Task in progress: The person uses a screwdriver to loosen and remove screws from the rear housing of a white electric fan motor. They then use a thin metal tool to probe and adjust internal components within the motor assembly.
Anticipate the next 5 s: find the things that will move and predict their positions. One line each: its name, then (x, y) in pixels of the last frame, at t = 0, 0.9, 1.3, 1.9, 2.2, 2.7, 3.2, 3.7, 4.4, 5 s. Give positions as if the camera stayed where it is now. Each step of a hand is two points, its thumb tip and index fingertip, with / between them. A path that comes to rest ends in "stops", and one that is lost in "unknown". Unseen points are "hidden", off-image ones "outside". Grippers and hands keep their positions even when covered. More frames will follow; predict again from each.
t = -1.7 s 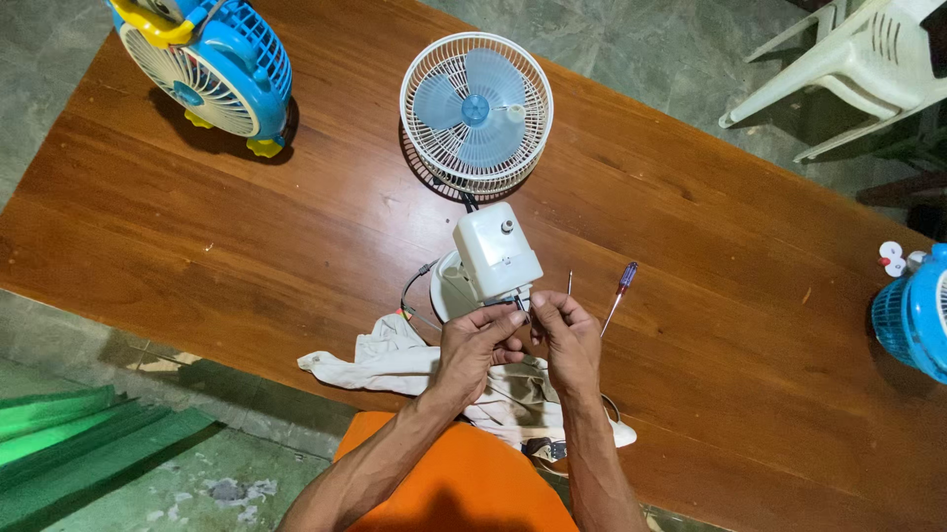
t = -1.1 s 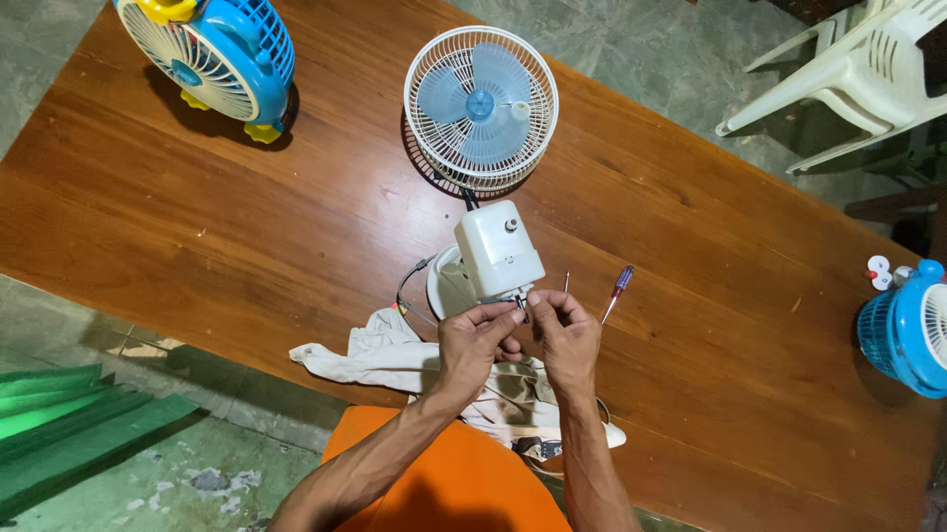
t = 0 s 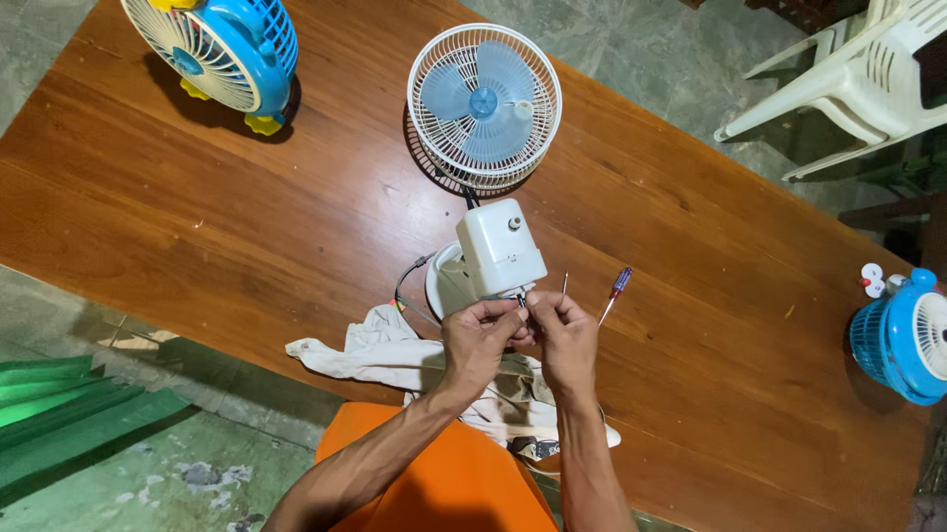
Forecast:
long screwdriver with dark blue handle: (565, 284) (565, 284) (576, 331) (574, 360) (554, 398) (552, 393) (555, 389) (559, 382) (559, 396) (575, 325)
left hand: (520, 312)/(521, 308) (512, 305)/(519, 313) (502, 302)/(503, 310) (492, 304)/(506, 306) (500, 307)/(510, 309) (499, 311)/(512, 313) (497, 310)/(512, 311) (484, 309)/(510, 313) (526, 315)/(540, 321) (518, 332)/(537, 331)
right hand: (536, 298)/(528, 302) (595, 333)/(591, 340) (561, 351)/(576, 348) (559, 379)/(560, 364) (542, 428)/(550, 395) (543, 430)/(556, 397) (543, 431)/(558, 395) (544, 428)/(552, 397) (544, 437)/(543, 415) (529, 352)/(538, 341)

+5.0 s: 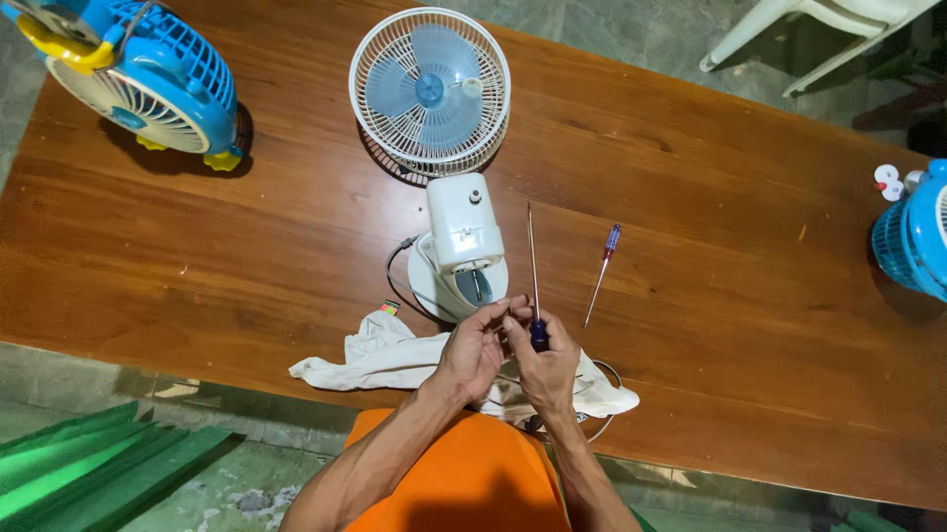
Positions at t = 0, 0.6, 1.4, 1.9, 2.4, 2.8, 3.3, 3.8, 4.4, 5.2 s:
long screwdriver with dark blue handle: (536, 288) (539, 251) (510, 237) (507, 239) (510, 243) (521, 257) (545, 335) (524, 364) (512, 363) (517, 372)
left hand: (499, 306)/(520, 302) (465, 304)/(490, 299) (473, 301)/(481, 288) stops
right hand: (510, 324)/(519, 312) (516, 295)/(514, 292) (494, 281)/(492, 282) (491, 285)/(489, 287) (493, 284)/(490, 285) (530, 288)/(503, 284) (548, 386)/(557, 349) (532, 421)/(539, 385) (520, 418)/(525, 380) (528, 414)/(531, 385)

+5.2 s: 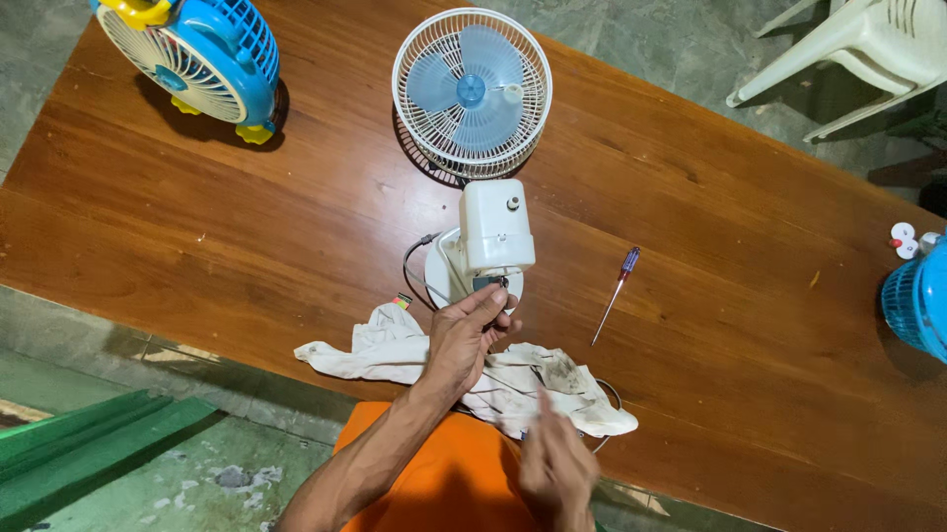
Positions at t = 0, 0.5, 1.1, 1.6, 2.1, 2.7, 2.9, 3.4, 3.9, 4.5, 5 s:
long screwdriver with dark blue handle: (534, 375) (523, 367) (541, 371) (545, 371) (539, 370) (554, 374) (543, 368) (533, 367) (530, 366) (548, 365) (551, 367)
right hand: (540, 418)/(548, 389) (531, 421)/(541, 387) (544, 427)/(553, 402) (546, 424)/(560, 395) (545, 427)/(555, 398) (552, 430)/(562, 404) (546, 421)/(556, 390) (536, 419)/(546, 385) (537, 420)/(545, 389) (551, 423)/(559, 391) (556, 424)/(563, 391)

